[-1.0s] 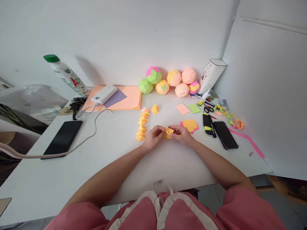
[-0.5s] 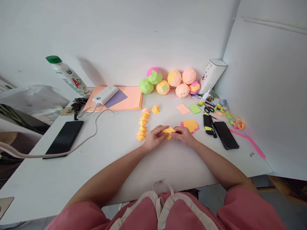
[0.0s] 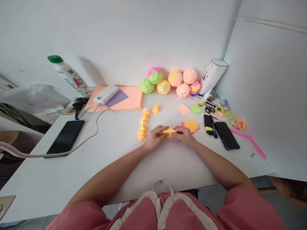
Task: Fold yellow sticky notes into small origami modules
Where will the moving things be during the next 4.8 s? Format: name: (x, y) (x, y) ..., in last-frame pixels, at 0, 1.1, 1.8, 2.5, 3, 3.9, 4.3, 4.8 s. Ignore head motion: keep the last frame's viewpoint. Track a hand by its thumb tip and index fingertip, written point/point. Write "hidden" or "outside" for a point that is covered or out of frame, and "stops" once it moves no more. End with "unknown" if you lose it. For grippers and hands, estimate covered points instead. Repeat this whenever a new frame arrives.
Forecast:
left hand: (168, 134)/(170, 128) (170, 134)/(172, 132) (169, 134)/(172, 134) (169, 134)/(170, 131) (169, 134)/(171, 133) stops

